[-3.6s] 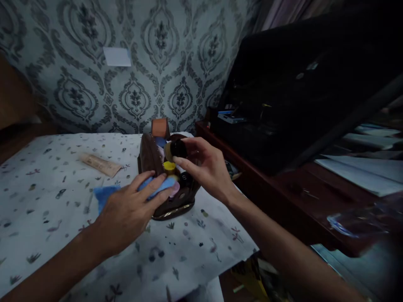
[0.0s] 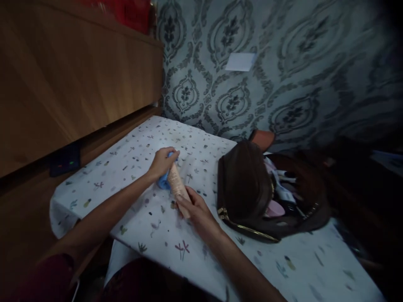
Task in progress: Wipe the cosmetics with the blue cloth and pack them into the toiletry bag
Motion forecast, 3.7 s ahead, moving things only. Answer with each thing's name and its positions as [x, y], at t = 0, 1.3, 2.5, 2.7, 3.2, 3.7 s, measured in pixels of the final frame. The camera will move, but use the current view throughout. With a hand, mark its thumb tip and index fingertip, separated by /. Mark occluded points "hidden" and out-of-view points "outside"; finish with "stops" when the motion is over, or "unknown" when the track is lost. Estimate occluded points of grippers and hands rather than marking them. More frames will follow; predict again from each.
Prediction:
blue cloth: [164, 180] [215, 181] [256, 199] [253, 198] [258, 199] [332, 229]
beige cosmetic tube: [178, 188] [222, 172] [300, 168] [346, 150] [317, 175] [284, 172]
left hand: [180, 151]/[176, 159] [216, 141]/[209, 139] [270, 216]/[290, 215] [265, 216]/[292, 215] [270, 216]/[297, 216] [285, 210]/[297, 210]
right hand: [178, 193]/[177, 189] [253, 191]/[234, 190] [315, 146]/[329, 140] [350, 140]/[401, 124] [313, 176]/[340, 174] [283, 182]/[286, 183]

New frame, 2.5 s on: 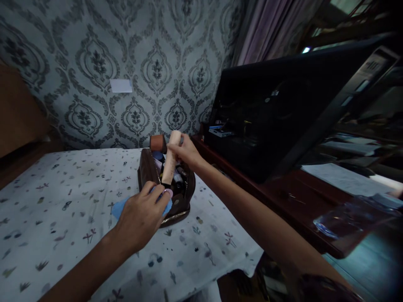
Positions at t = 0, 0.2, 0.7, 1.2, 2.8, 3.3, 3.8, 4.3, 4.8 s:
blue cloth: [123, 209] [121, 210] [121, 210] [158, 204] hidden hidden [130, 169] [107, 206] [120, 197]
beige cosmetic tube: [171, 159] [179, 140] [172, 161] [162, 166] hidden hidden [166, 179] hidden hidden
right hand: [168, 142]/[175, 136] [176, 135]/[188, 121] [172, 162]/[180, 156] [166, 173]/[168, 172] unknown

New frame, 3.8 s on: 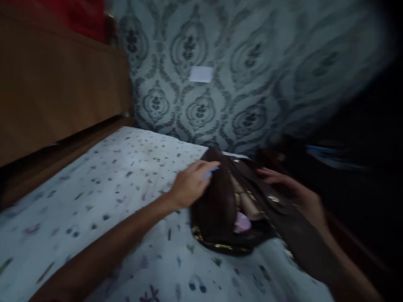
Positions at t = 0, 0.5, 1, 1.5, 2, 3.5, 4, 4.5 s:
blue cloth: [210, 172] [172, 200] [229, 207] stops
brown leather toiletry bag: [242, 206] [236, 208] [244, 213] [238, 211] [231, 208] [223, 205] stops
left hand: [208, 176]/[219, 165] [196, 187]/[197, 170] [259, 205]/[254, 182] [244, 198]/[254, 168] [230, 168]/[248, 159] [218, 147]/[212, 153] [220, 145]/[215, 144] [230, 147]/[224, 147]

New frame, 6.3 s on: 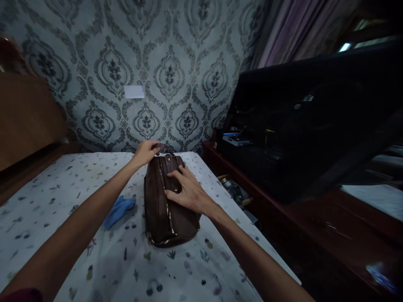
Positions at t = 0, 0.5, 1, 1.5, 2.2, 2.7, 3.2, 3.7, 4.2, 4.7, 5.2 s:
left hand: [160, 149]/[160, 151] [177, 153]/[173, 154] [179, 153]/[172, 156] [161, 153]/[155, 155] [172, 160]/[169, 157] [176, 149]/[173, 154] [182, 159]/[176, 163] [161, 161]/[155, 164] [165, 169]/[160, 172] [183, 165]/[178, 166] [187, 164]/[179, 168]
right hand: [163, 192]/[166, 177] [165, 195]/[166, 176] [164, 197]/[169, 172] [165, 207]/[169, 181] [166, 210]/[171, 185] [169, 210]/[170, 191] [166, 205]/[170, 189] [168, 216]/[176, 191] [168, 211]/[178, 187] [176, 217]/[195, 192] [177, 216]/[190, 195]

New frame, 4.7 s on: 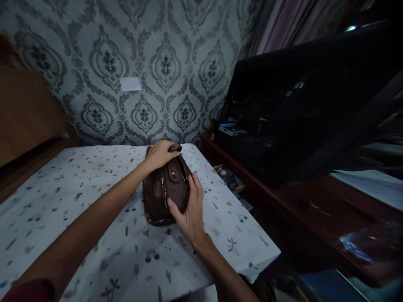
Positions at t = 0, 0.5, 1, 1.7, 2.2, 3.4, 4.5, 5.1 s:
left hand: [178, 153]/[173, 154] [181, 151]/[174, 155] [165, 157]/[158, 158] [167, 170]/[159, 171] [182, 158]/[177, 162] [168, 186]/[156, 190] [184, 171]/[182, 170] [182, 168]/[181, 169]
right hand: [170, 197]/[188, 175] [171, 196]/[183, 177] [173, 197]/[182, 177] [173, 197]/[183, 178] [172, 202]/[181, 182] [171, 204]/[184, 184] [180, 204]/[187, 190] [180, 201]/[193, 185]

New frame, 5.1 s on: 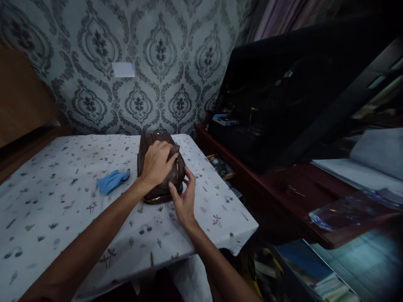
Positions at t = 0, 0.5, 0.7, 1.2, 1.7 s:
left hand: [175, 153]/[173, 154] [174, 153]/[172, 154] [175, 154]/[173, 156] [173, 162]/[176, 158] [160, 167]/[156, 167]

